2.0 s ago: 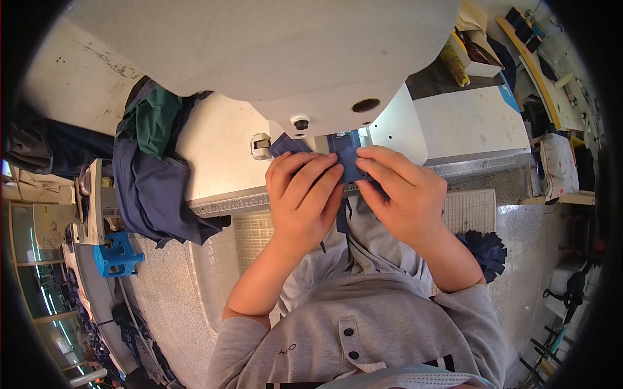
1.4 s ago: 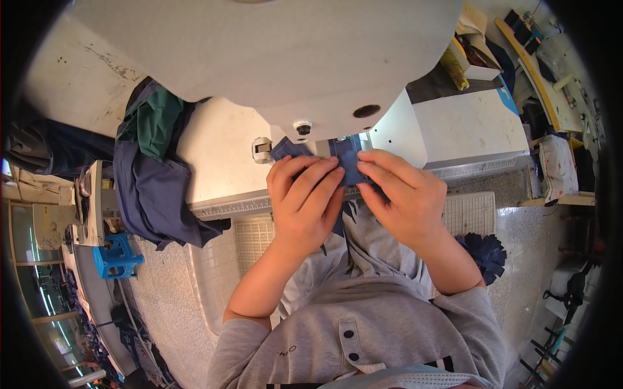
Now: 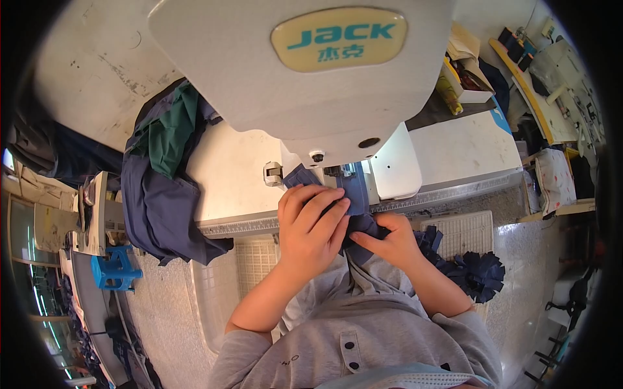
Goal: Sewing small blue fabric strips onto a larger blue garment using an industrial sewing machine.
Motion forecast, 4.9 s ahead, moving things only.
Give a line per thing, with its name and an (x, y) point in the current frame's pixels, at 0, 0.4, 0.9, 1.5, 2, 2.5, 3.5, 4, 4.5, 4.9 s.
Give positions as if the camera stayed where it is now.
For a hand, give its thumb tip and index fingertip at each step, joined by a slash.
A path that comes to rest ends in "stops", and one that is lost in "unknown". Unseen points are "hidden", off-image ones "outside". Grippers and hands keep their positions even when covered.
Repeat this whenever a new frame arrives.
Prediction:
small blue fabric strip: (355, 190) (357, 193) (357, 188) (356, 183) (353, 180) (314, 181) (295, 180) stops
small blue fabric strip: (368, 227) (401, 231) (395, 190) (390, 181) (387, 179) (349, 191) (350, 185) (351, 185) (351, 184) (354, 190)
small blue fabric strip: (302, 178) (303, 181) (302, 181) (289, 190) (288, 189) hidden hidden hidden hidden hidden
left hand: (340, 215)/(345, 203) (340, 220)/(346, 207) (343, 215)/(348, 202) (350, 206)/(356, 193) (349, 204)/(353, 192) (333, 215)/(337, 212) (340, 205)/(346, 194) (342, 208)/(346, 194) unknown
right hand: (353, 237)/(363, 229) (390, 231)/(395, 218) (400, 219)/(402, 202) (394, 215)/(397, 198) (388, 214)/(395, 197) (367, 213)/(367, 197) (364, 206)/(367, 187) (364, 207)/(367, 188) (366, 206)/(367, 186) (365, 224)/(376, 205)

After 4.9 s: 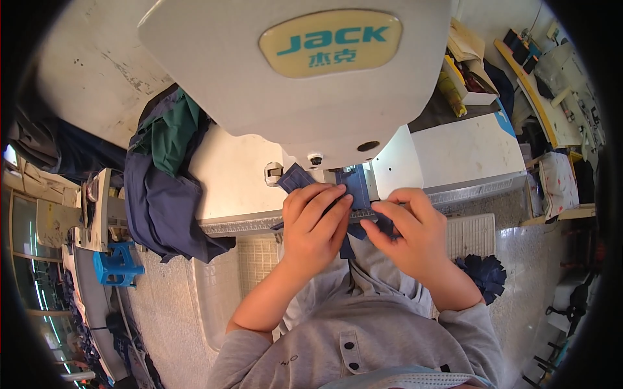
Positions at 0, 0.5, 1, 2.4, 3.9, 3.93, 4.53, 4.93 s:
small blue fabric strip: (356, 190) (356, 190) (359, 193) (355, 181) (289, 186) stops
small blue fabric strip: hidden (368, 228) (399, 234) (397, 206) (348, 183) stops
left hand: (342, 208)/(348, 198) (342, 215)/(349, 204) (347, 220)/(353, 210) (352, 204)/(359, 192) (342, 208)/(346, 194) (343, 208)/(347, 194) (344, 208)/(348, 194) (338, 210)/(348, 196)
right hand: (367, 224)/(378, 206) (353, 240)/(363, 226) (384, 235)/(390, 224) (386, 225)/(389, 211) (369, 208)/(367, 193) stops

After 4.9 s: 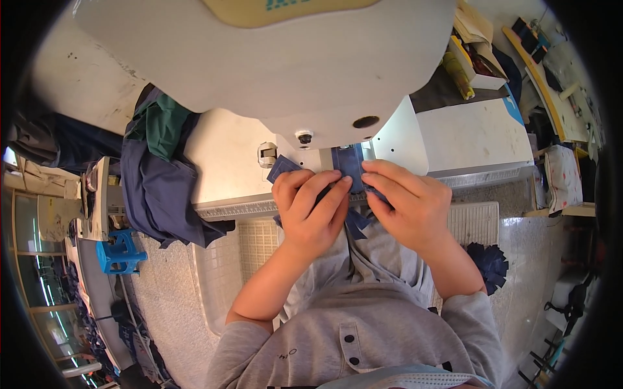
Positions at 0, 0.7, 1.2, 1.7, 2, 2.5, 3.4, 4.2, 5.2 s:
small blue fabric strip: (349, 167) (352, 173) (354, 173) (355, 175) (357, 171) (353, 163) (345, 158) (295, 158) hidden
small blue fabric strip: hidden hidden (371, 214) (395, 202) (405, 177) (394, 164) (377, 155) (349, 164) hidden
left hand: (336, 193)/(346, 180) (337, 195)/(346, 183) (340, 201)/(348, 189) (343, 205)/(351, 193) (346, 198)/(351, 186) (353, 191)/(361, 178) (343, 184)/(344, 178) (342, 193)/(343, 181) unknown
right hand: (372, 191)/(369, 179) (368, 208)/(377, 191) (354, 222)/(365, 206) (401, 215)/(405, 206) (403, 201)/(404, 188) (394, 199)/(398, 186) (384, 188)/(384, 176) (361, 193)/(365, 172) unknown

